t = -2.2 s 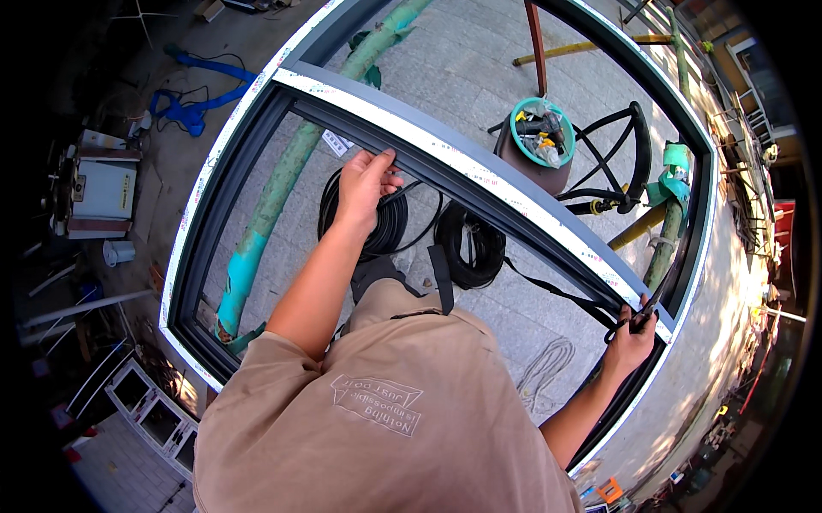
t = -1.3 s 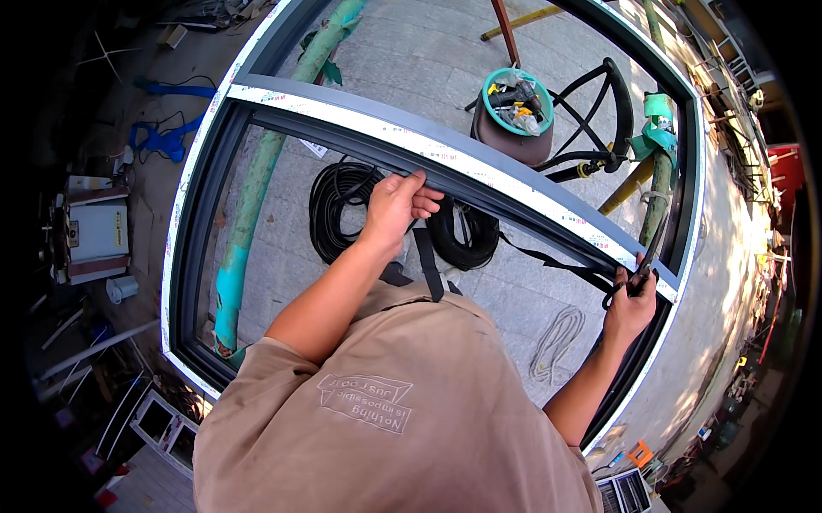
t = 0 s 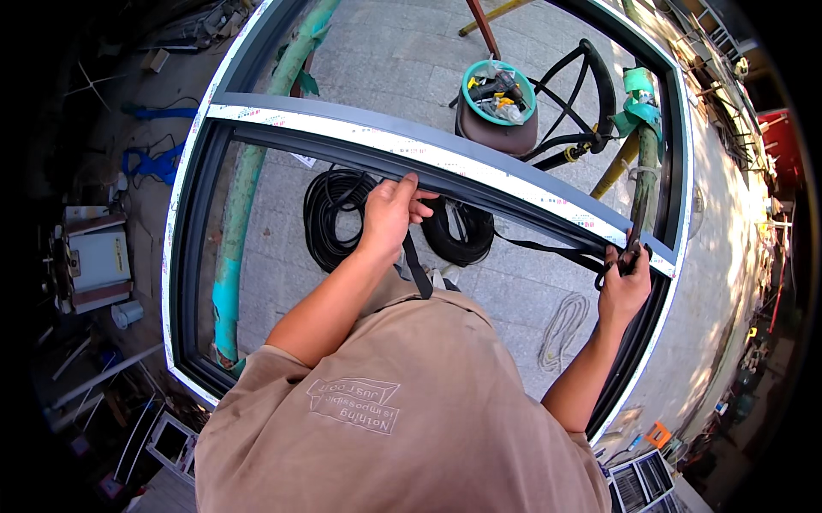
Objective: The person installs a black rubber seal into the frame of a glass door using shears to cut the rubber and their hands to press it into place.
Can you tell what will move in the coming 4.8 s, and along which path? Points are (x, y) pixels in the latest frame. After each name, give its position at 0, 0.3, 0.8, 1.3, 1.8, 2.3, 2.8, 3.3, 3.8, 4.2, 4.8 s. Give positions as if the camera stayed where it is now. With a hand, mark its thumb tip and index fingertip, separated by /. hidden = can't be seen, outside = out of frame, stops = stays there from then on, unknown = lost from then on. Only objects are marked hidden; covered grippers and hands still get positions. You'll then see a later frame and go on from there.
large black shears: (631, 250) (630, 251) (623, 272) (606, 272) (591, 274) (578, 289) (576, 297) (578, 305) (579, 302) stops
black rubber seal strip: (507, 212) (511, 213) (525, 232) (540, 231) (544, 236) (545, 238) (548, 241) (539, 241) (529, 233) (519, 229) (516, 225)
left hand: (412, 173)/(421, 192) (431, 178)/(439, 193) (444, 186)/(450, 199) (465, 197)/(466, 210) (479, 203)/(481, 216) (490, 211)/(495, 226) (499, 218)/(503, 239) (472, 206)/(479, 224) (446, 191)/(460, 209) (432, 188)/(439, 202) (409, 182)/(418, 193)
right hand: (611, 252)/(629, 243) (611, 253)/(630, 241) (605, 275)/(621, 257) (604, 280)/(610, 263) (602, 279)/(607, 268) (595, 276)/(602, 274) (593, 283)/(600, 277) stops

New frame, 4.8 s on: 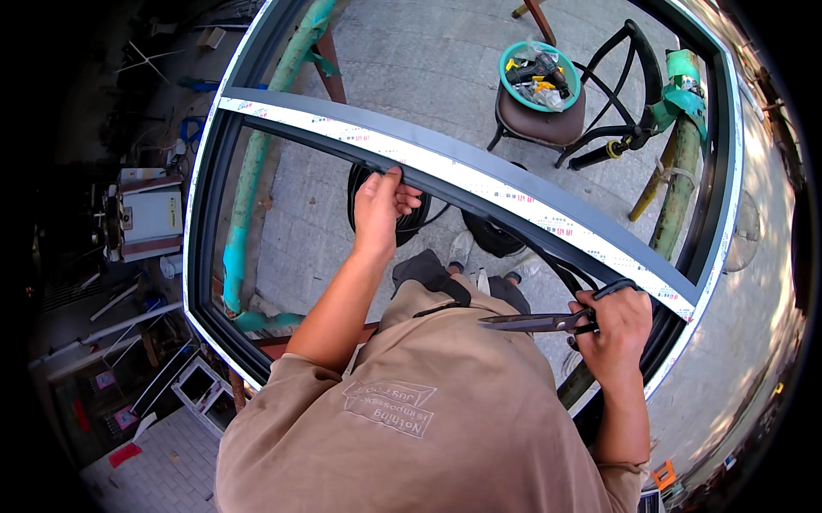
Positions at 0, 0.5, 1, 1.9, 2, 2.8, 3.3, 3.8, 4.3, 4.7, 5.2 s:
large black shears: (564, 322) (562, 322) (553, 320) (548, 314) (548, 314) (543, 315) (542, 317) (541, 314) (585, 304) (624, 292) (612, 325)
black rubber seal strip: (495, 221) (496, 222) (527, 246) (544, 253) (544, 252) (554, 260) (552, 258) (544, 251) (548, 257) (575, 271) (578, 298)
left hand: (390, 167)/(402, 178) (361, 160)/(378, 169) (458, 208)/(471, 224) (508, 229)/(513, 255) (510, 230)/(514, 256) (524, 238)/(534, 265) (514, 230)/(527, 256) (498, 226)/(515, 248) (580, 283)/(593, 300) (576, 304)/(584, 306) (564, 324)/(560, 331)
right hand: (580, 309)/(587, 305) (581, 310)/(587, 306) (579, 310)/(584, 301) (578, 305)/(583, 298) (578, 305)/(583, 298) (574, 304)/(582, 300) (572, 305)/(582, 301) (574, 304)/(581, 298) (585, 308)/(592, 292) (586, 299)/(597, 290) (570, 334)/(581, 327)

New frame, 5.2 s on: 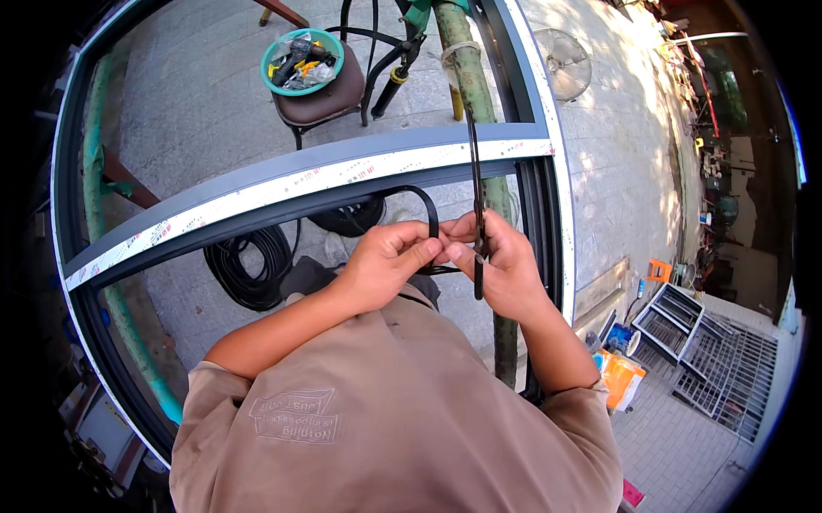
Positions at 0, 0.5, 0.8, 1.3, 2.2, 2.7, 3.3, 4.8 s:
large black shears: (479, 212) (557, 264) (682, 311) (613, 314) (536, 255) (553, 261) (557, 164) (529, 155)
black rubber seal strip: (432, 215) (456, 243) (492, 252) (492, 236) (491, 234) (493, 222) (507, 181) (473, 169)
left hand: (438, 245)/(442, 252) (442, 213)/(452, 218) (434, 208)/(448, 215) (485, 215)/(493, 219) (489, 216)/(490, 223) (477, 194)/(487, 201) (476, 194)/(485, 198) (511, 181)/(510, 171)
right hand: (448, 248)/(455, 235) (522, 294)/(533, 293) (655, 317)/(659, 319) (587, 332)/(595, 331) (500, 274)/(515, 271) (514, 276)/(525, 273) (557, 203)/(566, 194) (537, 188)/(547, 181)

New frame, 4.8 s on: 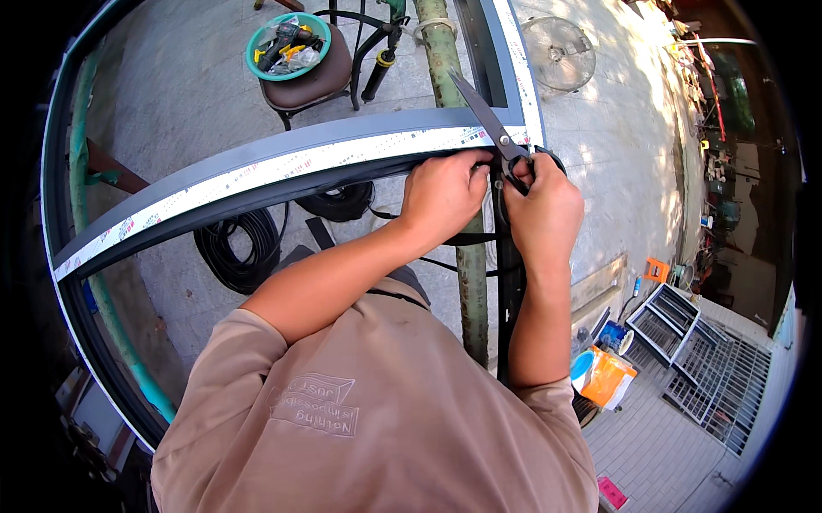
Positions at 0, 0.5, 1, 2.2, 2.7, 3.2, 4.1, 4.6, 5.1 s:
large black shears: (506, 142) (502, 141) (526, 157) (504, 264) (462, 283) (444, 263) (448, 269) (446, 269) (441, 266)
black rubber seal strip: (443, 156) (454, 157) (458, 153) (455, 227) (470, 185) (461, 192) (461, 214) stops
left hand: (485, 170)/(486, 160) (492, 166)/(491, 164) (493, 166)/(489, 165) (452, 219)/(444, 212) (463, 178)/(457, 188) (455, 186)/(451, 196) (465, 213)/(473, 210) (469, 218)/(474, 218) (468, 215)/(475, 217)
right hand: (514, 180)/(526, 173) (515, 177)/(526, 170) (523, 188)/(536, 180) (498, 292)/(465, 295) (454, 307)/(438, 321) (442, 284)/(408, 292) (435, 293)/(421, 302) (430, 294)/(421, 304) (418, 297)/(417, 300)

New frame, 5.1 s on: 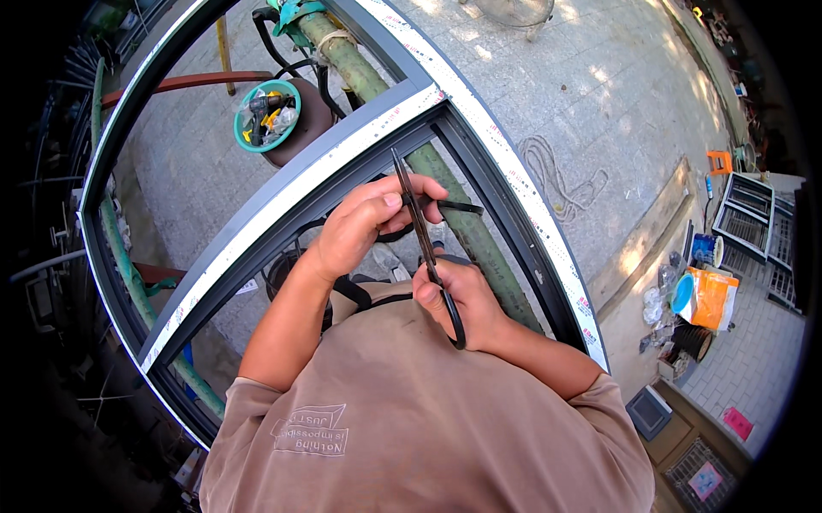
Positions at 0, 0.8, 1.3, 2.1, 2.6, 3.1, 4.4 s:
large black shears: (428, 253) (463, 228) (408, 278) (307, 264) (464, 132) (520, 115) (375, 240)
black rubber seal strip: (414, 200) (402, 262) (234, 290) (237, 231) (278, 233) (393, 176) (422, 187)
left hand: (399, 199)/(437, 193) (416, 299)/(442, 244) (241, 267)/(286, 213) (221, 229)/(249, 214) (286, 234)/(297, 213) (389, 205)/(379, 172) (387, 216)/(411, 190)
right hand: (408, 291)/(421, 293) (437, 255)/(434, 237) (379, 316)/(384, 304) (308, 313)/(285, 285) (413, 208)/(397, 177) (466, 160)/(460, 143) (440, 183)/(431, 176)

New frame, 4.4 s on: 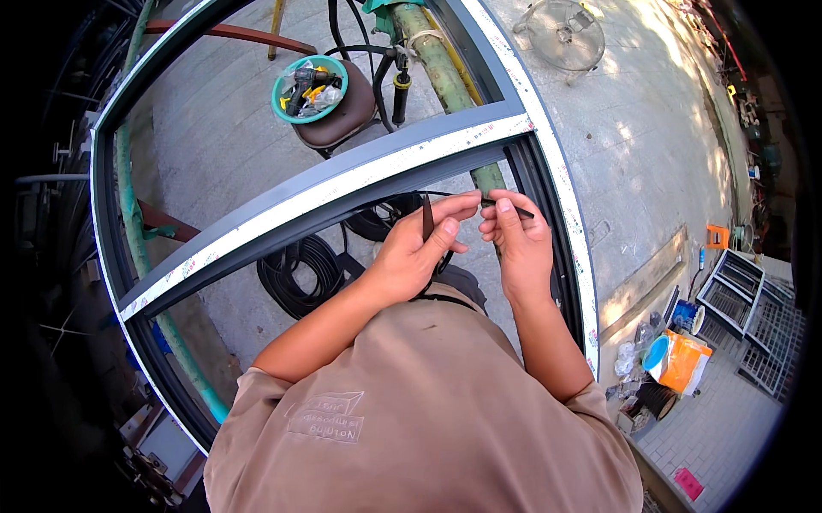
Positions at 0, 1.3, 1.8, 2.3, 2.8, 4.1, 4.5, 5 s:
large black shears: (433, 240) (398, 234) (392, 236) (393, 238) (384, 236) (369, 234) (368, 233) (338, 254)
black rubber seal strip: (485, 201) (459, 171) (449, 176) (446, 176) (446, 173) (447, 174) (445, 172) (430, 177)
left hand: (456, 220)/(475, 202) (394, 231)/(415, 200) (384, 238)/(408, 208) (387, 236)/(406, 208) (382, 233)/(402, 205) (373, 228)/(393, 206) (378, 223)/(394, 204) (354, 241)/(369, 213)
right hand: (500, 203)/(489, 193) (480, 163)/(474, 176) (477, 164)/(473, 180) (486, 173)/(494, 178) (482, 191)/(501, 157) (472, 210)/(492, 163) (475, 208)/(493, 162) (478, 214)/(483, 162)

